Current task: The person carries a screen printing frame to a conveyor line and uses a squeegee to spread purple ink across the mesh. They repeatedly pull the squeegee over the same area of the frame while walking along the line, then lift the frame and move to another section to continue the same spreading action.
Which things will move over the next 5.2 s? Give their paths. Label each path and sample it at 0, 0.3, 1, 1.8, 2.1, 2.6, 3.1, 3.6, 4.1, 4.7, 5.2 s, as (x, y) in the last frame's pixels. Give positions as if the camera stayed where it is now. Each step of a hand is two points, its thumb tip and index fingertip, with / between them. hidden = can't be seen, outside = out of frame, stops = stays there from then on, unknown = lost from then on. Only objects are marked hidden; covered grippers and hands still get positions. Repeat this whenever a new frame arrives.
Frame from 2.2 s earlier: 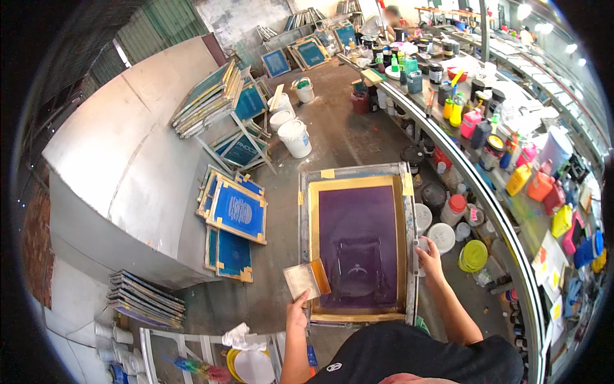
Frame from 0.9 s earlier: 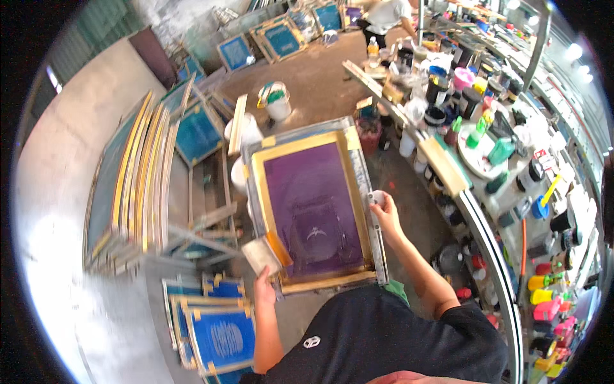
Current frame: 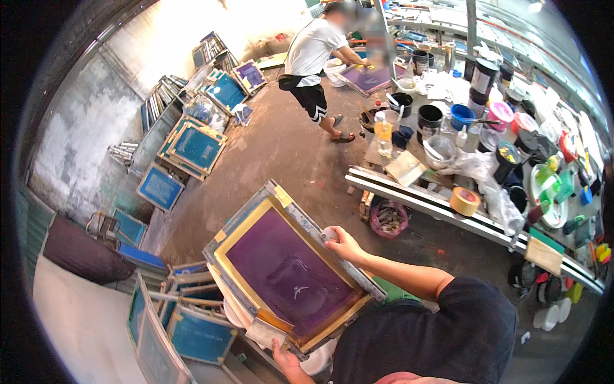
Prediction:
purple screen printing frame: (289, 271) (259, 229) (222, 160) (239, 109) (251, 88) (285, 64) (327, 46) (370, 32) (423, 22) (485, 37) (530, 64)
wooden squeegee with orange blade: (269, 329) (241, 283) hidden hidden hidden (263, 73) (305, 51) (350, 33) (412, 23) (477, 39) (521, 59)
left hand: (274, 340)/(273, 333) (245, 292)/(249, 290) unknown
right hand: (322, 244)/(324, 230) (284, 205)/(287, 195) (237, 139)/(242, 136) (255, 98)/(260, 96) (266, 79)/(272, 78) (301, 63)/(305, 63) (338, 51)/(342, 52) (378, 42)/(380, 43) (411, 28)/(416, 31) (474, 37)/(477, 39) (523, 70)/(525, 72)

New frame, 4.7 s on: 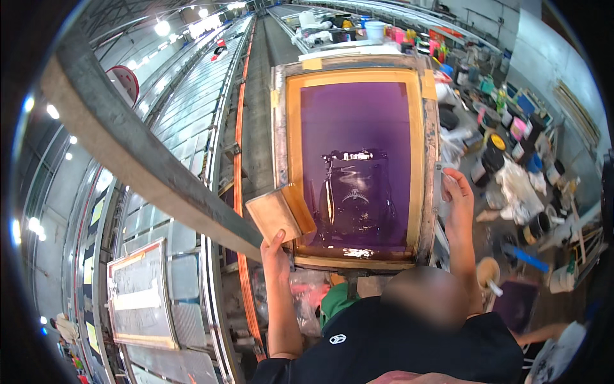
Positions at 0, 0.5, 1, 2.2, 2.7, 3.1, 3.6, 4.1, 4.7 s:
purple screen printing frame: (355, 163) (321, 92) (261, 77) (251, 42) (252, 36) (260, 31) (256, 30) (259, 25) (256, 24)
wooden squeegee with orange blade: (280, 215) (273, 119) (233, 95) (231, 55) (237, 45) (246, 37) (243, 39) (247, 31) (245, 31)
left hand: (280, 230)/(279, 220) (269, 126)/(271, 127) (233, 97)/(234, 101) (232, 55)/(232, 58) (237, 45)/(237, 47) (245, 37)/(245, 39) (243, 38)/(243, 41) (246, 31)/(246, 33) (245, 30)/(245, 32)
right hand: (448, 176)/(446, 167) (379, 103)/(380, 101) (300, 66)/(300, 67) (272, 36)/(272, 37) (270, 31)/(270, 31) (275, 28)/(276, 28) (269, 26)/(269, 26) (271, 23)/(271, 23) (266, 20)/(266, 20)

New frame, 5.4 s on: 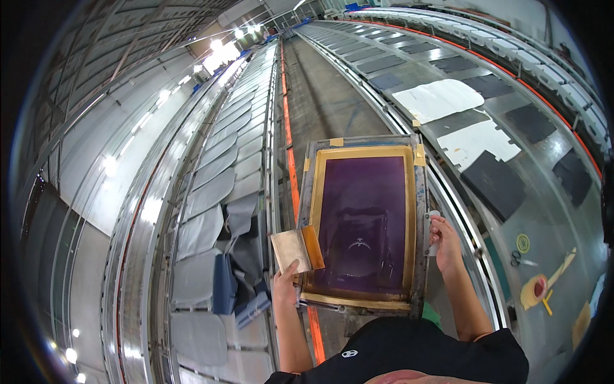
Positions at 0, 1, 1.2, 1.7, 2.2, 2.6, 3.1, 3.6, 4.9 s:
purple screen printing frame: (362, 226) (327, 102) (340, 87) (371, 60) (402, 79) (396, 81) (396, 83) (399, 86) (394, 82)
wooden squeegee with orange blade: (296, 251) (285, 128) (301, 103) (341, 63) (386, 76) (380, 81) (375, 85) (379, 94) (393, 87)
left hand: (294, 263)/(293, 258) (283, 131)/(283, 133) (297, 106)/(297, 108) (335, 64)/(338, 66) (379, 75)/(383, 80) (374, 79)/(378, 84) (370, 87)/(373, 84) (373, 91)/(379, 91) (387, 84)/(392, 84)
right hand: (434, 221)/(432, 218) (358, 92)/(357, 91) (371, 84)/(370, 84) (396, 65)/(404, 65) (427, 92)/(433, 93) (419, 96)/(424, 96) (418, 100)/(424, 101) (420, 97)/(423, 98) (394, 92)/(398, 89)

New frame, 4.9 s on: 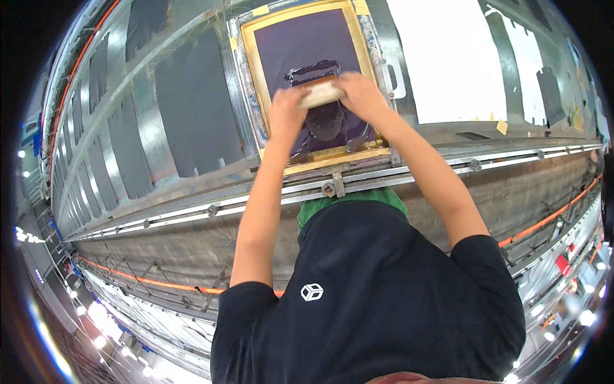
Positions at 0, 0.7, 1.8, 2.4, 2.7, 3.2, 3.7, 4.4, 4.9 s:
purple screen printing frame: (312, 84) (312, 84) (282, 87) (204, 117) (205, 119) (196, 124) (196, 124) (203, 120) (178, 132)
wooden squeegee with orange blade: (319, 92) (326, 108) (302, 155) (224, 178) (226, 168) (211, 131) (205, 114) (222, 158) (197, 175)
left hand: (299, 104)/(307, 92) (305, 121)/(314, 106) (287, 172)/(293, 152) (216, 193)/(216, 177) (215, 181)/(216, 166) (202, 143)/(204, 131) (198, 125)/(197, 116) (211, 171)/(213, 156) (192, 190)/(188, 175)
right hand: (344, 99)/(334, 84) (352, 116)/(343, 100) (359, 41)/(356, 37) (266, 76)/(269, 72) (266, 81)/(272, 73) (228, 138)/(219, 123) (222, 120)/(213, 107) (271, 82)/(281, 71) (233, 78)/(240, 72)

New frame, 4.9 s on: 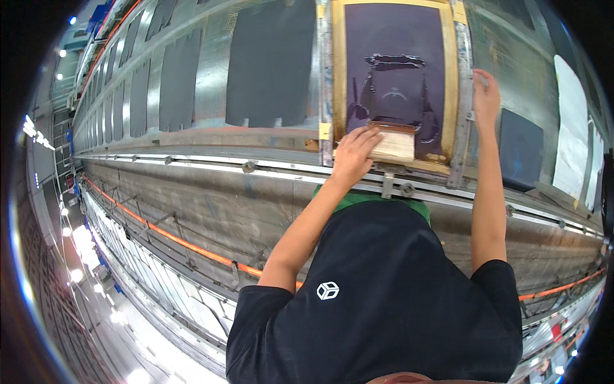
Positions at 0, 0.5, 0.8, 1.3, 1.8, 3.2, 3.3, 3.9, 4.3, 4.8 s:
purple screen printing frame: (395, 82) (269, 75) (270, 77) (265, 79) (265, 79) (200, 87) (194, 91) (194, 94) (189, 94) (189, 94)
wooden squeegee with orange blade: (390, 142) (274, 131) (271, 147) (275, 78) (276, 88) (202, 116) (195, 121) (190, 136) (185, 91) (186, 104)
left hand: (365, 154)/(380, 136) (259, 144)/(265, 126) (255, 154)/(263, 140) (262, 87)/(268, 76) (260, 94)/(267, 84) (193, 130)/(193, 118) (189, 132)/(188, 119) (183, 143)/(184, 134) (181, 96)/(182, 88) (181, 109)/(183, 102)
right hand: (473, 76)/(472, 74) (349, 62)/(353, 60) (345, 64)/(349, 62) (287, 89)/(285, 69) (294, 96)/(287, 82) (248, 62)/(254, 59) (240, 65)/(247, 62) (231, 73)/(238, 71) (193, 96)/(192, 84) (196, 108)/(190, 98)

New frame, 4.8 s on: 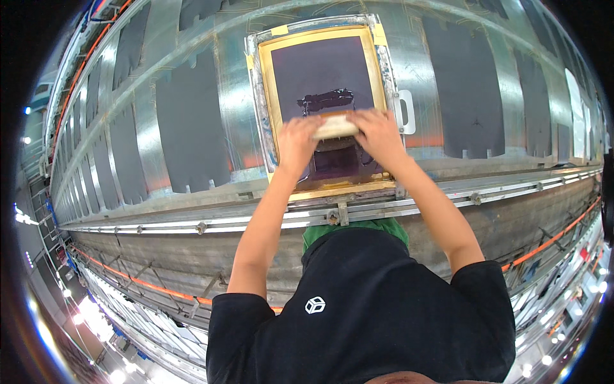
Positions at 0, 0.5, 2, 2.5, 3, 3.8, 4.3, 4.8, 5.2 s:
purple screen printing frame: (324, 108) (324, 108) (205, 142) (194, 145) (194, 145) (203, 141) (145, 164) (141, 166) (137, 170)
wooden squeegee with orange blade: (333, 126) (339, 161) (217, 200) (203, 148) (203, 143) (213, 182) (158, 196) (151, 208) (138, 170)
left hand: (314, 134)/(322, 122) (320, 166)/(329, 154) (208, 209)/(210, 198) (194, 155)/(195, 144) (193, 150)/(195, 142) (207, 194)/(206, 180) (157, 208)/(152, 196) (149, 216)/(146, 206) (135, 176)/(134, 169)
right hand: (359, 133)/(350, 117) (358, 173)/(354, 153) (260, 109)/(265, 105) (220, 153)/(209, 140) (217, 148)/(208, 137) (259, 101)/(265, 96) (173, 137)/(177, 132) (162, 144)/(168, 138) (136, 178)/(132, 162)

